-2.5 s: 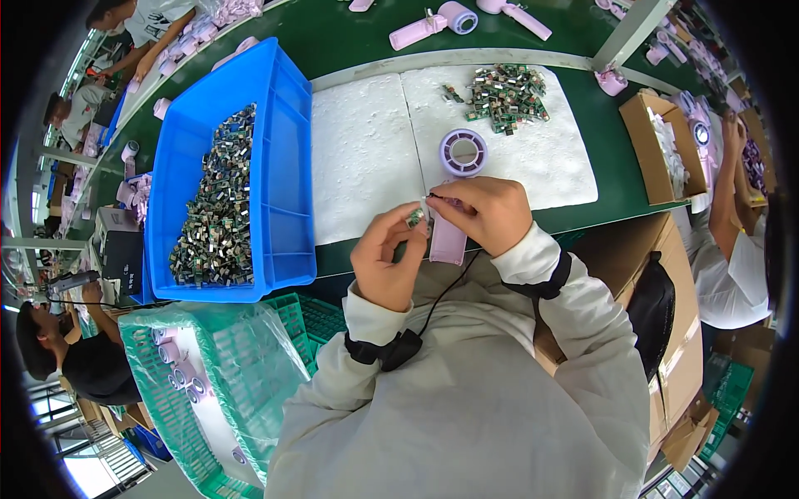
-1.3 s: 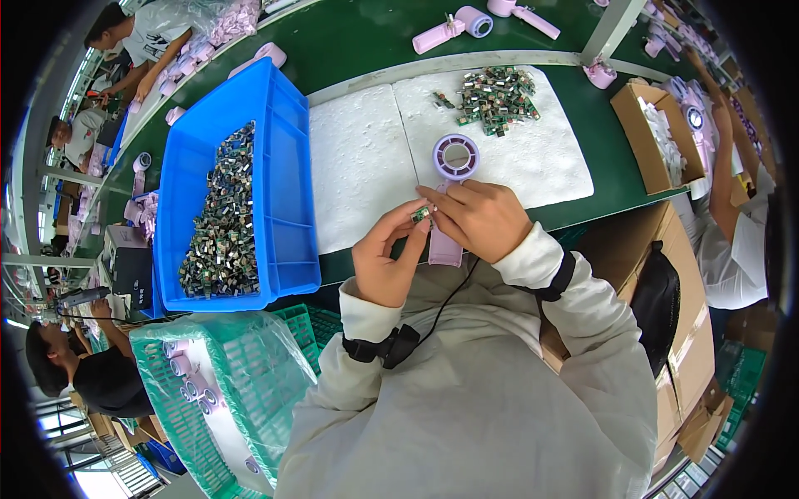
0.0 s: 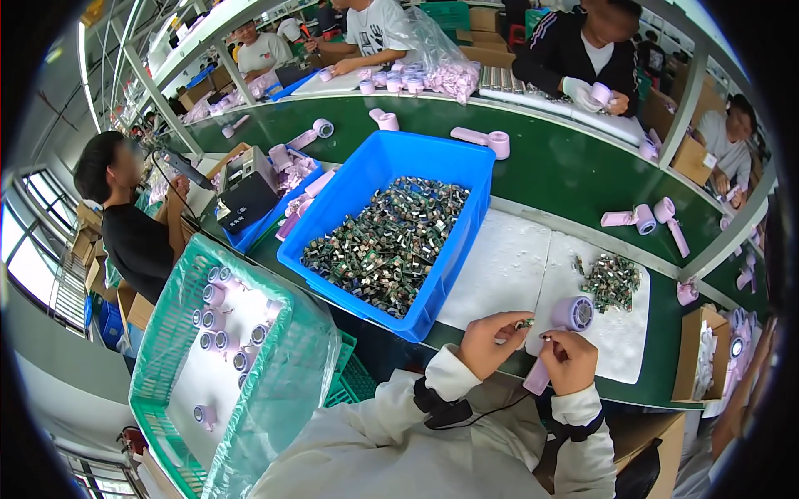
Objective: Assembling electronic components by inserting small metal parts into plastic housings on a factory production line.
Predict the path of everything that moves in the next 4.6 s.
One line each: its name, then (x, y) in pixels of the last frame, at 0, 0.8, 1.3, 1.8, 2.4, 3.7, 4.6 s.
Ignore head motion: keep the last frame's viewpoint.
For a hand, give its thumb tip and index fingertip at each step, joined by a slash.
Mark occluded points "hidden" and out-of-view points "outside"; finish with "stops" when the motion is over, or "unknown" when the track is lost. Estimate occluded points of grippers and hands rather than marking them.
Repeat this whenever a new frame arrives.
pink handheld fan housing with purple head: (559, 339) (574, 337) (576, 347) (568, 347) (574, 345) stops
small green circuit board: (523, 324) (533, 324) (537, 340) (539, 340) (536, 331) (540, 339) (543, 337)
left hand: (523, 336)/(532, 316) (526, 333)/(534, 317) (524, 344)/(536, 330) (527, 347)/(539, 330) (527, 338)/(534, 322) (529, 344)/(539, 328) (532, 349)/(543, 333)

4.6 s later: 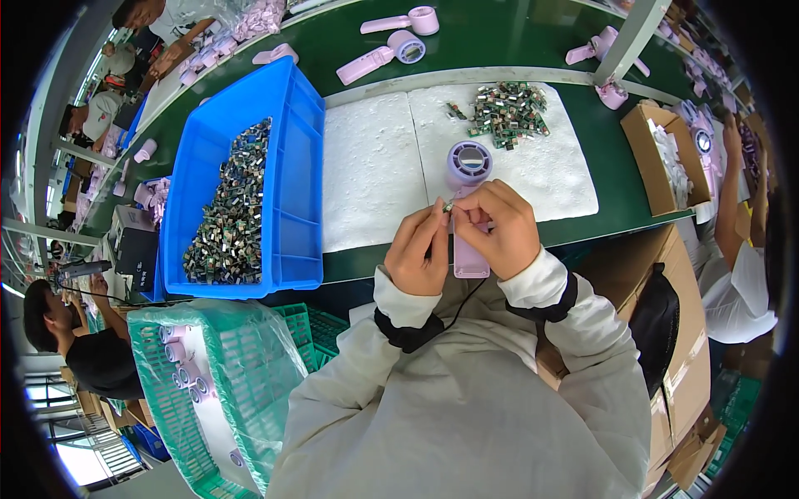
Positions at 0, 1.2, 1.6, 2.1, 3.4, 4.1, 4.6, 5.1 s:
pink handheld fan housing with purple head: (469, 202) outside (567, 34) stops
pink handheld fan housing with purple head: (382, 56) (382, 56) (382, 31) (398, 24) (385, 174) (413, 176) (409, 196) (454, 189)
small green circuit board: hidden hidden (418, 195) (416, 210) (409, 216) (411, 223) (398, 207) (420, 194)
left hand: (443, 226)/(444, 202) (455, 145)/(457, 124) (416, 206)/(418, 182) (416, 220)/(415, 197) (406, 230)/(410, 205) (410, 237)/(417, 213) (400, 218)/(398, 193) (417, 210)/(418, 185)
right hand: (462, 219)/(465, 210) (507, 29)/(509, 24) (444, 56)/(450, 32) (440, 57)/(451, 30) (457, 128)/(456, 112) (432, 200)/(428, 192) (430, 199)/(430, 189) (452, 207)/(448, 197)

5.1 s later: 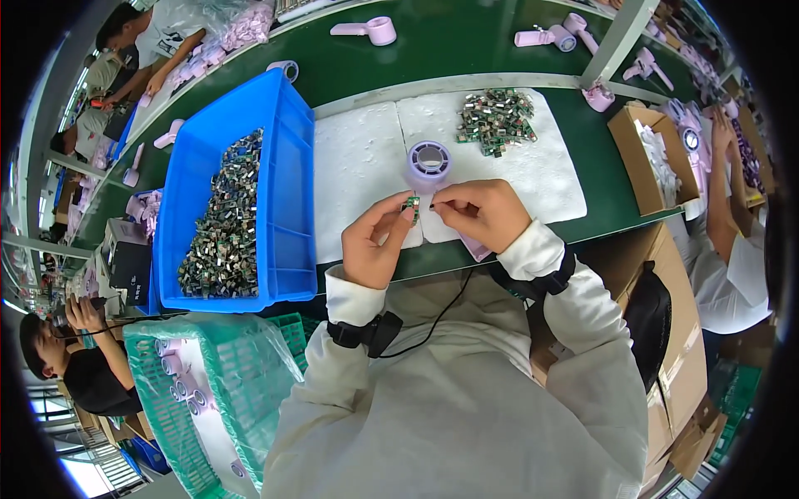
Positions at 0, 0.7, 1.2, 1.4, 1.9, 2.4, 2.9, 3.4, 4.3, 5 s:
pink handheld fan housing with purple head: (444, 200) (442, 208) (428, 220) (429, 220) (430, 225) (427, 235) (416, 241) (410, 240) (415, 237) (420, 242)
small green circuit board: (411, 203) (422, 218) (413, 218) (390, 229) (402, 234) (409, 240) (410, 242) (398, 228) (399, 221) (407, 230)
left hand: (409, 219)/(408, 195) (412, 231)/(420, 211) (405, 233)/(412, 212) (389, 241)/(390, 222) (399, 248)/(399, 227) (402, 253)/(404, 233) (401, 256)/(407, 238) (393, 242)/(395, 222) (394, 237)/(396, 218) (400, 244)/(401, 223)
right hand: (443, 215)/(438, 205) (440, 227)/(438, 219) (435, 228)/(428, 216) (433, 236)/(422, 224) (432, 241)/(428, 230) (427, 249)/(426, 238) (424, 247)/(421, 236) (432, 268)/(415, 258) (415, 246)/(406, 227) (425, 234)/(418, 204)

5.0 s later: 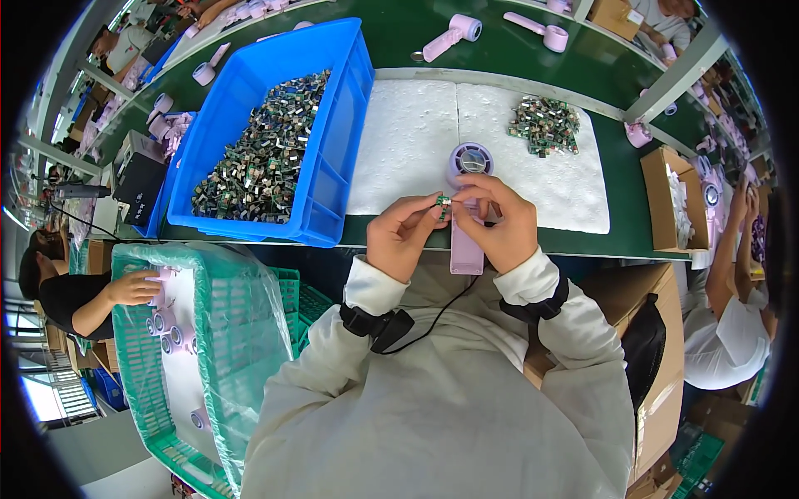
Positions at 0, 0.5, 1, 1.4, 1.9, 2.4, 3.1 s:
pink handheld fan housing with purple head: (469, 206) (469, 209) (471, 209) (476, 203) (467, 183) (589, 53) (550, 41)
small green circuit board: (443, 202) (445, 207) (447, 212) (458, 211) (455, 199) hidden hidden
left hand: (434, 214)/(439, 195) (436, 222)/(439, 203) (437, 227)/(443, 206) (444, 230)/(450, 210) (443, 210)/(437, 178) (533, 153)/(532, 123) (521, 165)/(526, 158)
right hand: (461, 210)/(463, 179) (457, 215)/(470, 204) (457, 220)/(476, 220) (464, 223)/(481, 224) (483, 193)/(491, 176) (583, 52)/(585, 49) (490, 75)/(505, 66)

